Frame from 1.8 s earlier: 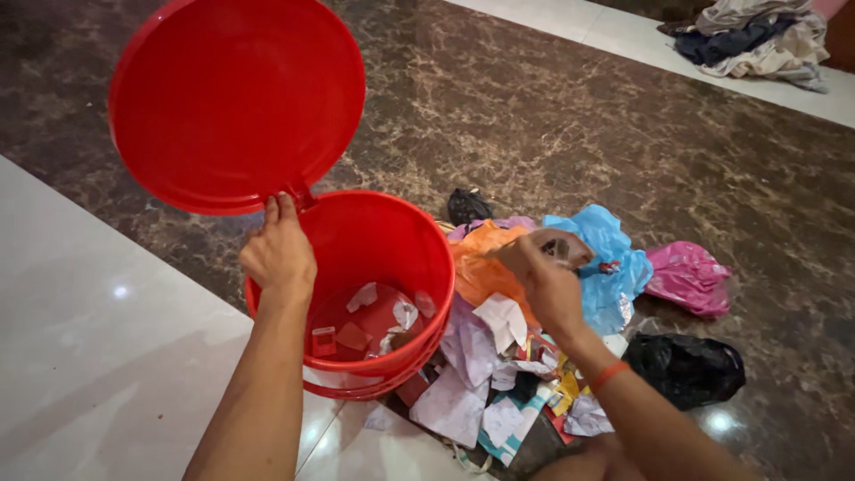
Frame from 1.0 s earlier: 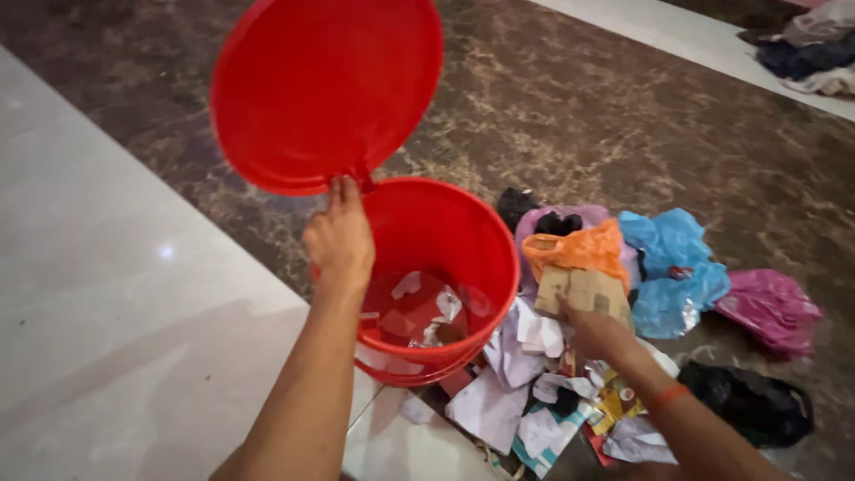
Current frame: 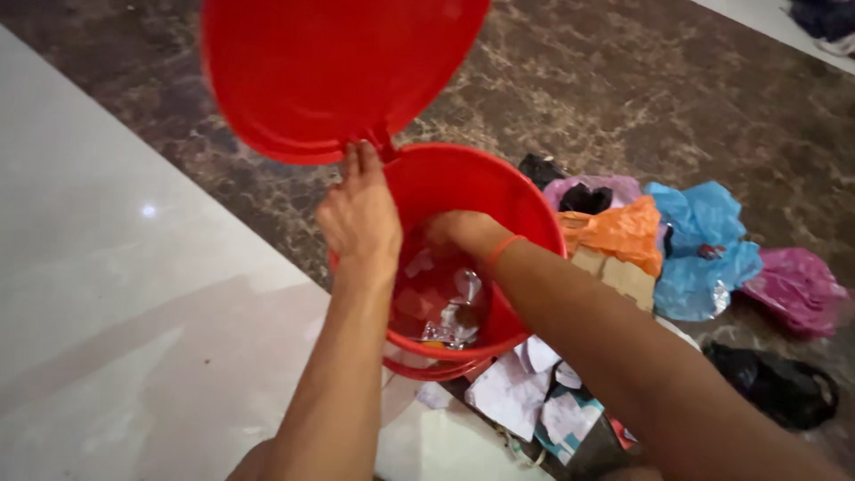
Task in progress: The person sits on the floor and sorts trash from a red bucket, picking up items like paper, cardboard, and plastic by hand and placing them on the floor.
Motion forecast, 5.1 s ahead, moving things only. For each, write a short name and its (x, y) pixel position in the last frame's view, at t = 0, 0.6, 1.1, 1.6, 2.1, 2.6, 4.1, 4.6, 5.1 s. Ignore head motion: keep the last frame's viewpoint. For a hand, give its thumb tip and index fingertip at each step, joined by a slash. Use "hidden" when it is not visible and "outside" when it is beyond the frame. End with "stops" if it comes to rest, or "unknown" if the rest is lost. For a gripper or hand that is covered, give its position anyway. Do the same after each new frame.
small yellow plastic piece: (433, 345) (433, 345) (433, 345) (433, 345) hidden hidden hidden (413, 298) (405, 276)
left hand: (367, 183)/(358, 142) (375, 202)/(354, 140) (377, 207)/(353, 142) (383, 214)/(354, 143) (382, 208)/(355, 143) (382, 208)/(356, 142) (373, 200)/(357, 144) stops
right hand: (423, 268)/(416, 246) (409, 273)/(415, 258) (424, 292)/(425, 286) (446, 285)/(448, 287) (439, 306)/(440, 310) (418, 290)/(416, 291) (429, 306)/(425, 302) (405, 290)/(397, 290) (409, 263)/(402, 263)

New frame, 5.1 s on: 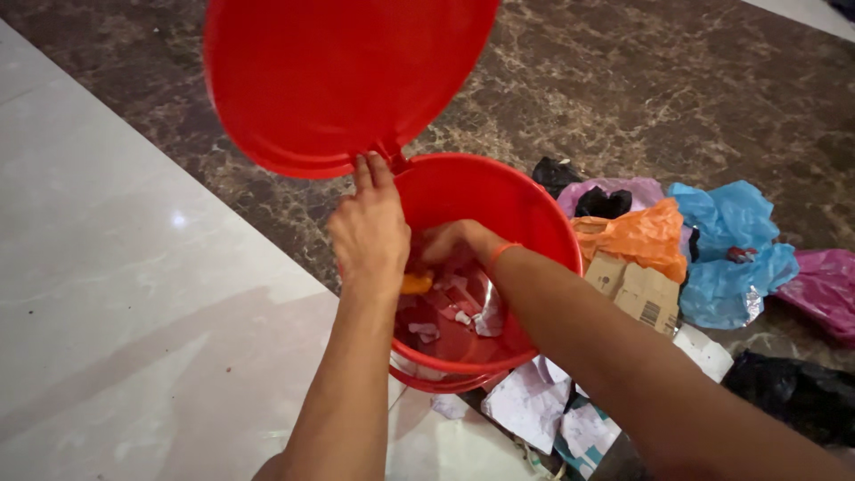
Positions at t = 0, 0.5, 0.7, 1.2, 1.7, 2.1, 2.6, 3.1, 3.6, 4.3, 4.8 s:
red bucket with hinged lid: (461, 266) (459, 265) (461, 272) (456, 273) (454, 274) (445, 271) (436, 269) (434, 265) (433, 264) (424, 264) (433, 266)
brown cardboard piece with barcode: (632, 291) (632, 291) (632, 291) (632, 291) (632, 291) (632, 291) (632, 291) (632, 291) (632, 291) (632, 291) (663, 287)
crumpled white printed wrapper: hidden hidden hidden hidden hidden (427, 261) (534, 228) (665, 250) (700, 257) (602, 317) (614, 303)
small yellow plastic piece: (417, 283) (417, 275) (417, 279) (443, 324) (417, 321) stops
right hand: (421, 269)/(415, 269) (422, 263)/(415, 260) (423, 262)/(418, 260) (421, 311)/(418, 306) (406, 286)/(402, 278) (433, 281)/(418, 267) (499, 232)/(498, 207) (640, 252)/(622, 223) (650, 265)/(648, 208) (581, 345)/(586, 288) (615, 360)/(601, 306)

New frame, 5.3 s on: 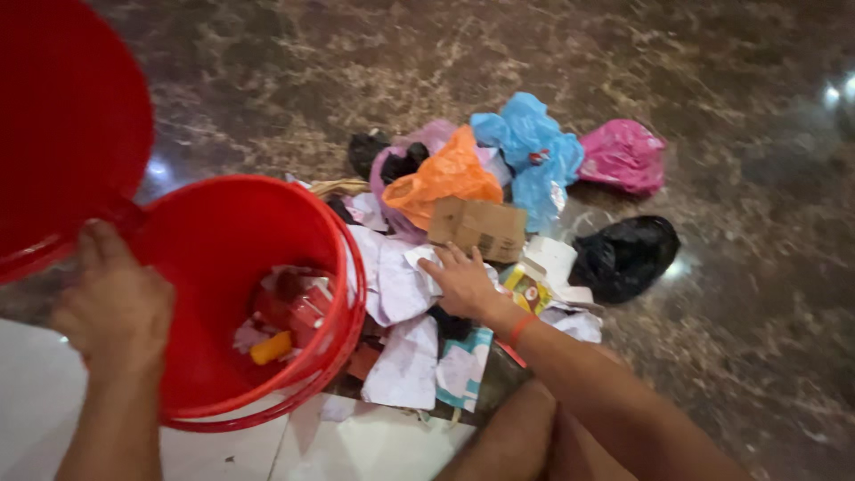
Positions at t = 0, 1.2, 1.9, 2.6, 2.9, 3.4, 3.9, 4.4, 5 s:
red bucket with hinged lid: (240, 299) (252, 291) (252, 295) (249, 281) (255, 281) (257, 282) (254, 287) (255, 290) (249, 302)
brown cardboard piece with barcode: (477, 228) (450, 241) stops
crumpled white printed wrapper: (422, 261) (432, 281) stops
left hand: (148, 276)/(90, 226) (161, 275)/(102, 223) (166, 277)/(100, 224) (140, 257)/(84, 217) (147, 258)/(86, 217) (141, 258)/(88, 218) (143, 259)/(92, 217) (141, 259)/(93, 217) (144, 273)/(93, 224)
right hand: (439, 301)/(419, 262) (365, 218)/(338, 181) (278, 287)/(257, 265) (294, 324)/(286, 304) (313, 323)/(308, 307) (286, 332)/(282, 315) (275, 331)/(273, 316) (271, 335)/(270, 321) (254, 344)/(255, 330)

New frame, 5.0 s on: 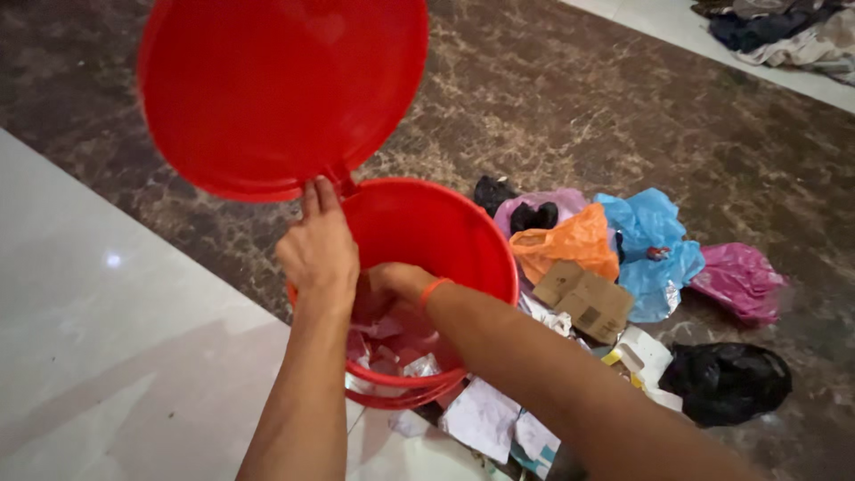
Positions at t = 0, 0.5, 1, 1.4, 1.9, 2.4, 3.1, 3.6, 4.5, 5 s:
red bucket with hinged lid: (403, 287) (394, 294) (381, 289) (379, 289) (379, 289) (383, 286) (383, 280) (384, 280) (388, 285) (413, 287)
red and white flattened tube: hidden (379, 333) (374, 300) (387, 271) (413, 244) (494, 209) (525, 215) (533, 246) hidden hidden
right hand: (371, 325)/(370, 312) (372, 329)/(374, 317) (393, 311)/(383, 295) (393, 293)/(396, 278) (428, 264)/(431, 254) (491, 208)/(466, 236) (522, 228)/(513, 228) (530, 256)/(529, 264) (419, 221)/(432, 207) (391, 295)/(391, 284)

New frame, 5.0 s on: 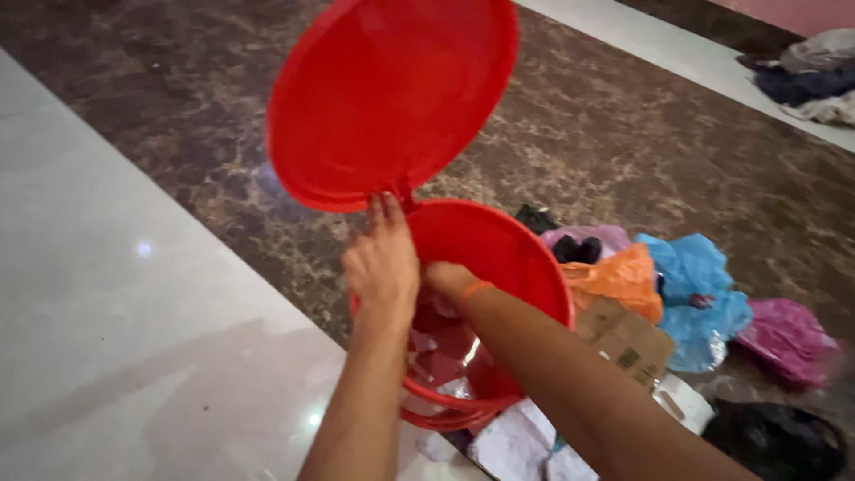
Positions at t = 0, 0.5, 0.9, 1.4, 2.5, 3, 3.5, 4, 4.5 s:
small yellow plastic piece: (436, 373) (436, 373) (436, 373) (436, 373) hidden (424, 287) (413, 305) (404, 320) (396, 334)
right hand: (427, 313)/(427, 302) (438, 353)/(429, 346) (441, 306)/(434, 303) (434, 378)/(428, 372) (407, 315)/(395, 310) (431, 292)/(417, 291) (409, 304)/(380, 287) (436, 332)/(430, 325) (418, 329)/(418, 335)

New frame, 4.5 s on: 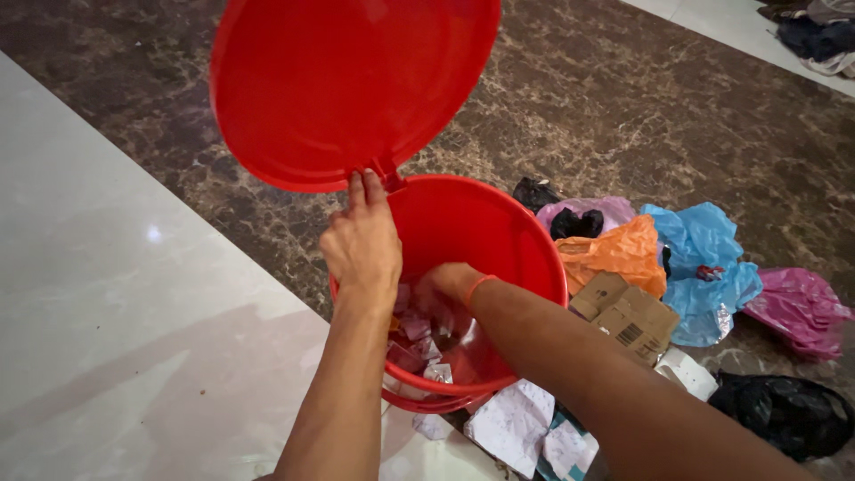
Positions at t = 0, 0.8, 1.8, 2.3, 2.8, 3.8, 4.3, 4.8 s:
red bucket with hinged lid: (449, 287) (435, 286) (425, 283) (419, 285) (413, 286) (419, 280) (419, 284) (441, 287)
small crumpled paper scrap: hidden (425, 256) (569, 211) (594, 264) (585, 289) (576, 312) (577, 314) (579, 318)
right hand: (416, 309)/(416, 315) (442, 253)/(416, 245) (555, 216)/(564, 209) (603, 271)/(595, 248) (589, 282)/(585, 273) (594, 294)/(597, 271) (428, 295)/(409, 281) (401, 309)/(397, 303)

